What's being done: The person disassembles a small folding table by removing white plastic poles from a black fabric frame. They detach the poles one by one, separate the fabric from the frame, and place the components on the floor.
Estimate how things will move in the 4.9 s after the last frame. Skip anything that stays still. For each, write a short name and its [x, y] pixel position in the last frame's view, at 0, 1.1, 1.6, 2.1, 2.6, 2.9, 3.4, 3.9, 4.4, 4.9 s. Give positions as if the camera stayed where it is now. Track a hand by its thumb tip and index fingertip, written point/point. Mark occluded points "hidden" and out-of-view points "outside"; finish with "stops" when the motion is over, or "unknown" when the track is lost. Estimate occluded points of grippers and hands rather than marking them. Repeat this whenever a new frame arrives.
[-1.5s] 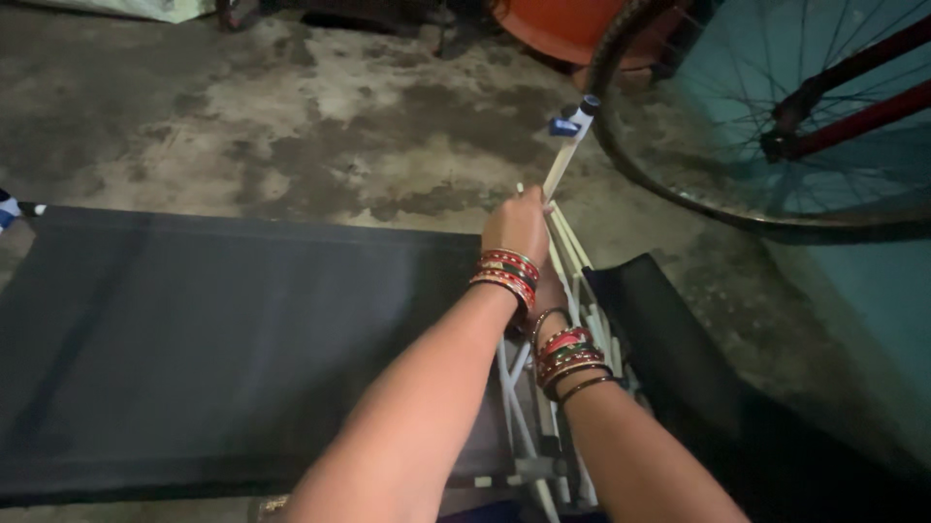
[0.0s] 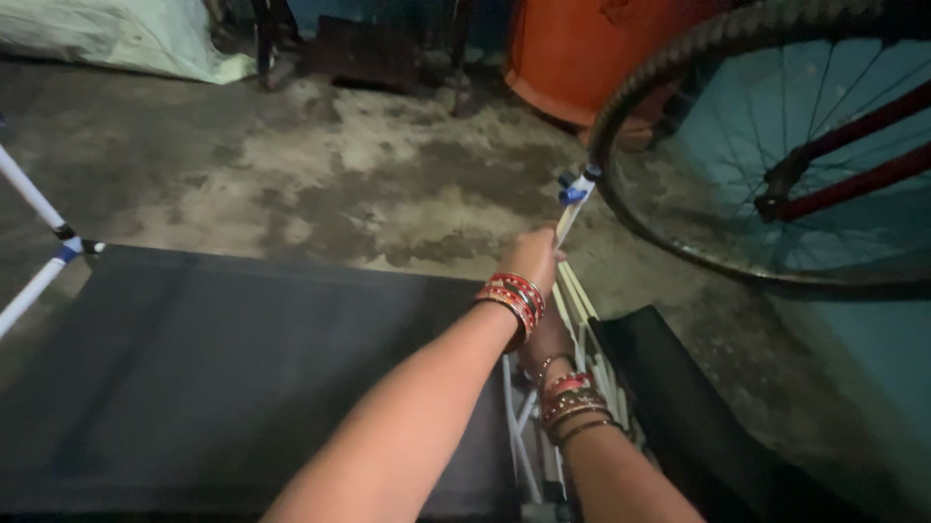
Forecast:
short white plastic pole: [564, 225] [552, 249] [572, 238] [567, 243] [571, 240] [573, 241] [565, 244] [570, 239] [573, 240] [595, 201]
blue and white corner connector: [579, 189] [574, 188] [596, 197] [591, 202] [604, 196] [606, 200] [590, 193] [598, 191] [603, 188] [630, 138]
black fabric shelf panel: [276, 385] [264, 382] [262, 379] [260, 383] [257, 384] [261, 385] [264, 393] [264, 392] [260, 388] [254, 387]
white pole rack frame: [291, 421] [283, 417] [281, 423] [279, 427] [274, 427] [276, 429] [279, 437] [275, 436] [273, 432] [267, 431]
left hand: [563, 251]/[555, 246] [494, 313]/[518, 281] [506, 306]/[526, 280] [504, 309]/[524, 277] [513, 314]/[532, 292] [503, 322]/[528, 284] [514, 312]/[535, 293] [510, 314]/[517, 293] [508, 318]/[530, 292] [496, 314]/[529, 295]
right hand: [514, 311]/[529, 298] [573, 180]/[559, 193] [568, 203]/[555, 236] [563, 211]/[541, 241] [551, 217]/[565, 257] [565, 221]/[551, 237] [537, 226]/[563, 256] [562, 218]/[545, 244] [553, 221]/[552, 255] [571, 188]/[580, 224]

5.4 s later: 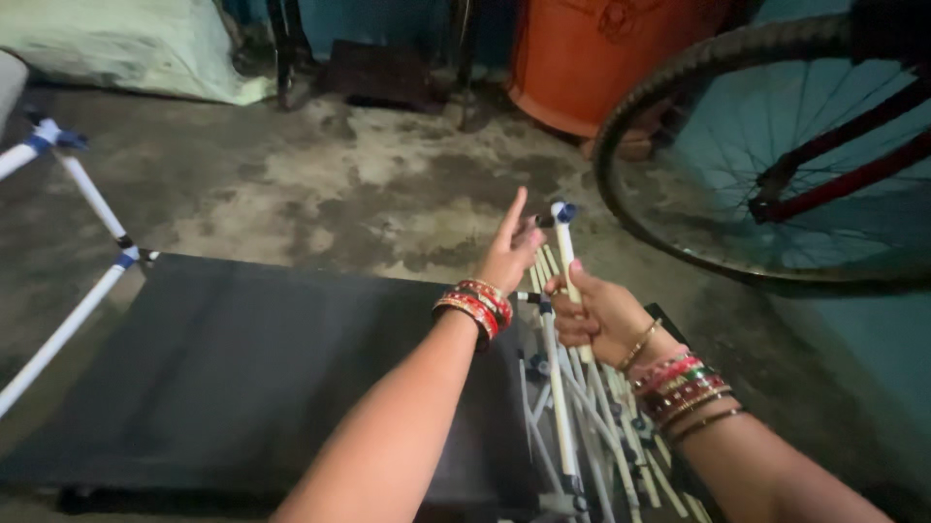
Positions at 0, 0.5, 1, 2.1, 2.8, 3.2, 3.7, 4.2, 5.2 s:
short white plastic pole: [572, 283] [655, 276] [696, 312] [686, 356] [698, 361] hidden hidden hidden hidden
blue and white corner connector: [559, 214] [620, 219] [615, 262] [587, 298] [591, 293] [599, 328] [622, 346] hidden hidden
left hand: [538, 236]/[520, 194] [633, 237]/[634, 213] [654, 249]/[624, 277] [621, 290]/[599, 326] [603, 271]/[596, 301] [609, 352]/[604, 329] [615, 348]/[632, 339] [586, 351]/[600, 323] [74, 386]/[70, 377]
right hand: [573, 258]/[553, 287] [644, 291]/[663, 300] [699, 339]/[718, 327] [690, 369]/[708, 364] [685, 388]/[714, 382] [586, 419]/[586, 403] [632, 352]/[614, 344] [598, 386]/[592, 385] [447, 364]/[462, 345]

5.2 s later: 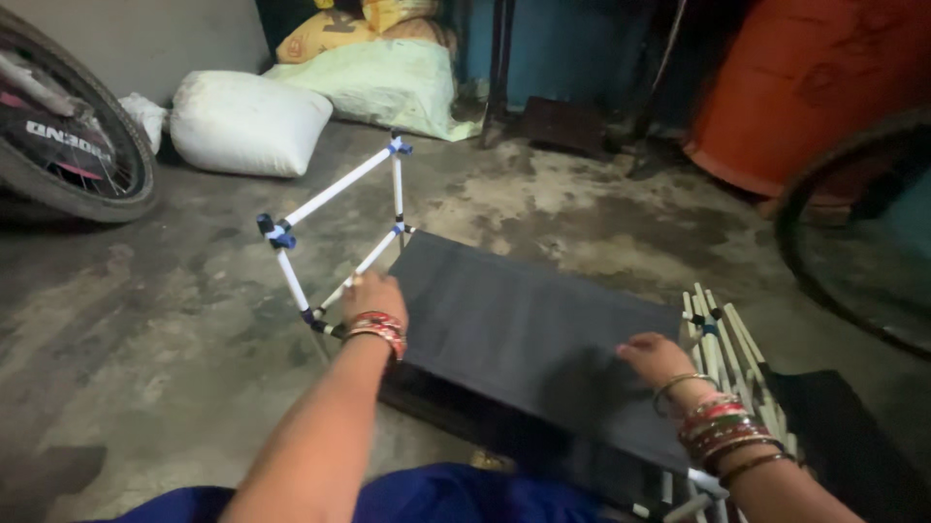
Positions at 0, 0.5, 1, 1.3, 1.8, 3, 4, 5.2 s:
long white plastic pole: [339, 186] [339, 186] [398, 169] [402, 172] [374, 175] [396, 174] [423, 173] [447, 208]
short white plastic pole: [292, 280] [292, 280] [354, 258] [347, 253] [325, 260] [325, 246] [361, 232] [541, 217]
blue and white corner connector: [276, 232] [276, 232] [333, 218] [326, 216] [304, 219] [295, 208] [362, 197] [474, 266]
short white plastic pole: [397, 186] [397, 186] [413, 178] [418, 174] [404, 179] [411, 182] stops
blue and white corner connector: [397, 144] [397, 144] [413, 135] [422, 133] [403, 138] [410, 140] stops
black fabric shelf panel: [524, 341] [535, 320] [551, 297] [537, 298] [531, 306] [539, 308] stops
white pole rack frame: [509, 375] [523, 355] [543, 334] [516, 327] [522, 339] [511, 345] [516, 354] [530, 344]
left hand: [392, 289]/[388, 286] [322, 287]/[301, 276] [375, 288]/[371, 278] [365, 278]/[345, 252] [362, 274]/[343, 263] [359, 258]/[348, 260] [381, 252]/[373, 249] [497, 238]/[496, 246]
right hand: [619, 350]/[632, 343] [524, 377]/[495, 344] [481, 360]/[469, 307] [456, 372]/[446, 314] [474, 344]/[452, 320] [351, 249]/[361, 244] [407, 205]/[411, 194] [517, 269]/[496, 272]

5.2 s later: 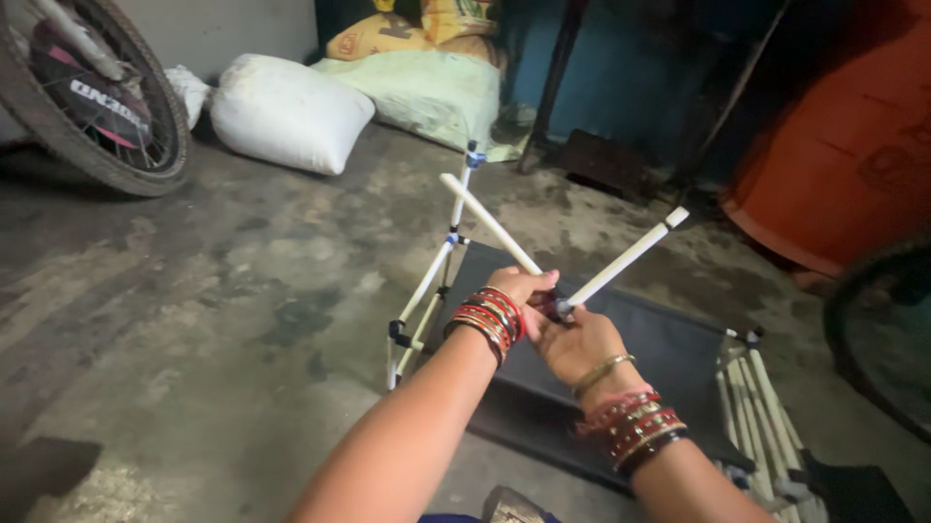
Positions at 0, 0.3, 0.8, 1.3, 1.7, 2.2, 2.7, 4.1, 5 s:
long white plastic pole: [495, 228] [537, 231] [718, 284] [720, 236] [884, 352] [820, 387] [812, 403] hidden hidden
short white plastic pole: [626, 260] [654, 285] [905, 302] outside [920, 365] [838, 404] [826, 423] hidden hidden
blue and white corner connector: [560, 308] [637, 310] [903, 360] outside outside outside outside hidden hidden
left hand: [555, 270]/[551, 277] [630, 286]/[617, 299] [787, 320]/[778, 315] [801, 269]/[805, 264] outside [882, 419]/[864, 413] [849, 431]/[834, 433] [874, 435]/[857, 392] [529, 236]/[522, 212]
right hand: [574, 306]/[551, 306] [648, 305]/[621, 309] [881, 347]/[884, 364] outside outside outside outside outside/[812, 519] [644, 323]/[660, 296]

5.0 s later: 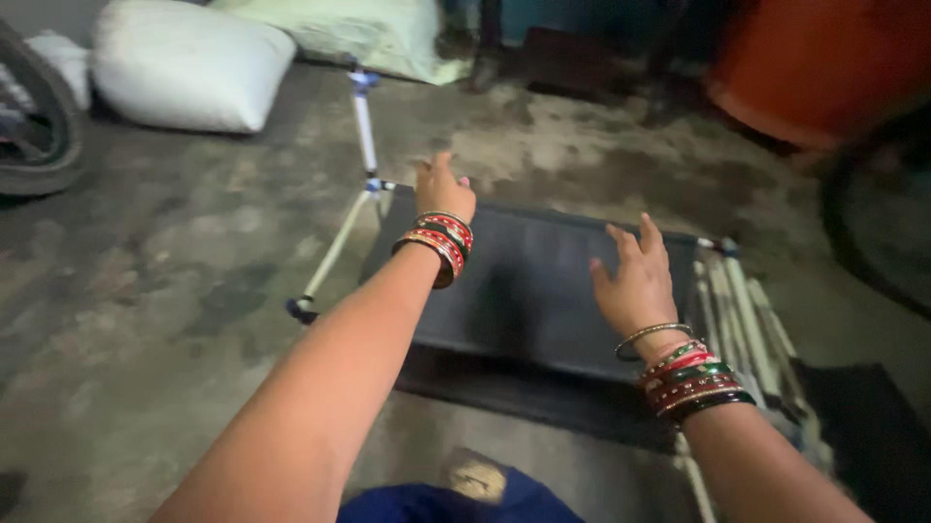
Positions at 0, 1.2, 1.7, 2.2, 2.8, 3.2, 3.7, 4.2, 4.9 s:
short white plastic pole: [365, 134] [363, 101] [525, 182] [786, 284] [913, 404] [817, 351] [884, 342] [900, 352] hidden
blue and white corner connector: [359, 78] [335, 50] [571, 163] [926, 302] outside outside hidden hidden hidden
left hand: [461, 181]/[448, 154] [383, 120]/[367, 111] [511, 194]/[528, 165] [776, 274]/[743, 305] [912, 400]/[872, 398] [799, 344]/[774, 364] [850, 381]/[882, 362] [871, 413]/[891, 361] [724, 386]/[754, 374]
right hand: [595, 266]/[611, 230] [490, 237]/[503, 197] [608, 146]/[589, 168] [918, 293]/[885, 273] outside outside [866, 416]/[844, 417] [902, 380]/[869, 366] [810, 409]/[812, 402]

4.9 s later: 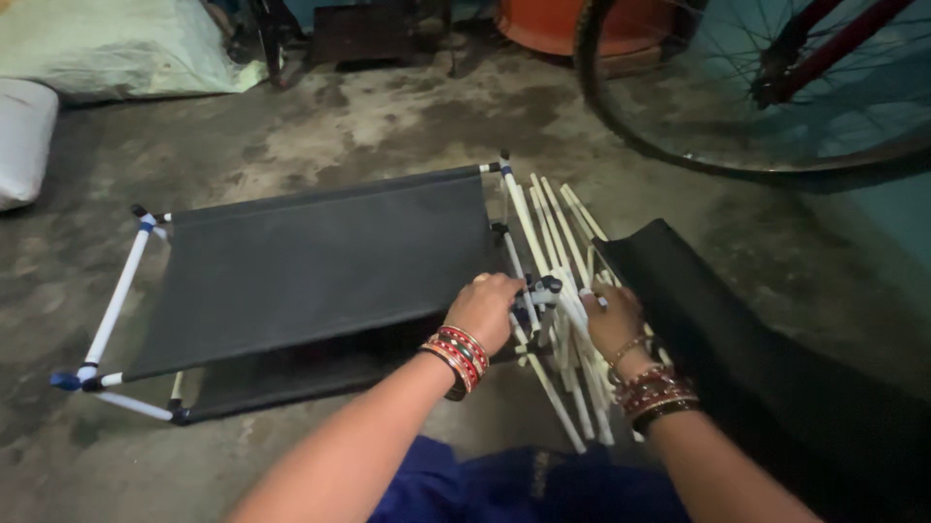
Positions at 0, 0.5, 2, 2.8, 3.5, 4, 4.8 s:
black fabric shelf panel: [320, 264] [317, 271] [309, 301] [314, 299] [337, 297] [320, 312] [372, 307]
white pole rack frame: [323, 308] [325, 317] [330, 348] [382, 343] [399, 323] [390, 315] [378, 314]
left hand: [498, 305]/[520, 285] [425, 244]/[437, 234] [418, 185]/[415, 180] [153, 221]/[146, 209] [147, 247]/[153, 252] [135, 324]/[140, 335] [202, 300]/[198, 280]
right hand: [588, 296]/[593, 289] [517, 221]/[524, 201] [513, 190]/[528, 169] [258, 222]/[266, 215] [205, 294]/[206, 270] [141, 363]/[145, 359] [299, 350]/[259, 308]

